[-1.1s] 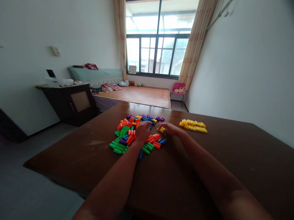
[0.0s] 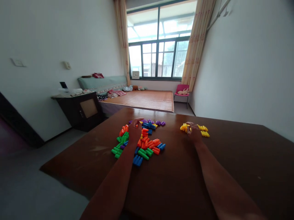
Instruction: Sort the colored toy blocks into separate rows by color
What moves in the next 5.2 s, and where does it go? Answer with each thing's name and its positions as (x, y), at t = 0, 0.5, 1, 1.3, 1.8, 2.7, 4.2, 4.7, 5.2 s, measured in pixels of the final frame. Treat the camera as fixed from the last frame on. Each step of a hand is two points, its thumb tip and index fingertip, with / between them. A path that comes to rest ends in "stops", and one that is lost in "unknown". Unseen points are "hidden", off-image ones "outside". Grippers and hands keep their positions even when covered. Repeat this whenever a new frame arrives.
yellow toy block: (144, 133) (149, 134) (153, 135) (160, 128) (203, 130) hidden hidden hidden hidden
yellow toy block: (140, 122) (140, 122) (140, 122) (140, 122) (140, 122) (142, 124) (208, 129) (202, 126) hidden
left hand: (141, 123)/(146, 120) (144, 137)/(146, 131) (153, 131)/(153, 130) (149, 130)/(150, 129) (147, 131)/(150, 131) (139, 125)/(141, 122) (145, 123)/(148, 121) (156, 129)/(156, 125) (153, 124)/(154, 122)
right hand: (188, 127)/(186, 124) (176, 130)/(171, 128) (154, 138)/(154, 132) (163, 132)/(162, 125) (201, 132)/(201, 127) (186, 126)/(182, 121) (209, 126)/(209, 127) (202, 124)/(200, 123) (176, 124)/(174, 122)

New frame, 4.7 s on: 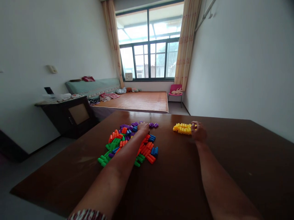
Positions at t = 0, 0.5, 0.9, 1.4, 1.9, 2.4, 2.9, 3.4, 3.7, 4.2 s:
yellow toy block: (147, 128) (146, 128) (156, 129) (208, 130) (191, 122) hidden hidden hidden hidden hidden
yellow toy block: (133, 139) (133, 139) (133, 139) (133, 139) (133, 139) (133, 139) (142, 139) (152, 139) (165, 131) (197, 124)
left hand: (149, 132)/(149, 129) (144, 128)/(145, 126) (148, 135)/(147, 132) (147, 136)/(146, 134) (145, 135)/(146, 134) (129, 127)/(131, 125) (135, 141)/(133, 138) (150, 141)/(151, 138) (149, 139)/(151, 136) (149, 141)/(153, 141)
right hand: (194, 125)/(192, 123) (168, 126)/(166, 124) (160, 129)/(159, 126) (211, 130)/(213, 131) (192, 122)/(195, 123) (190, 123)/(189, 122) (163, 138)/(161, 137) (154, 142)/(151, 137) (167, 131)/(166, 129) (197, 124)/(200, 126)

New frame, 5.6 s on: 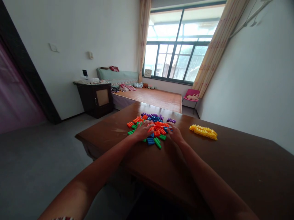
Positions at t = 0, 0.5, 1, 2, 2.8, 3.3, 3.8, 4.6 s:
orange toy block: hidden (165, 124) (165, 124) (160, 125) (192, 135) (193, 134) (192, 135) hidden
orange toy block: hidden hidden hidden (139, 118) (139, 118) (140, 118) (157, 122) (190, 130)
left hand: (152, 131)/(153, 125) (137, 119)/(138, 121) (137, 118)/(138, 121) unknown
right hand: (168, 129)/(167, 123) (167, 134)/(166, 132) (169, 134)/(170, 133) (160, 127)/(159, 123) (189, 137)/(194, 135) (191, 135)/(195, 133) (195, 135)/(194, 131) (187, 130)/(189, 127)

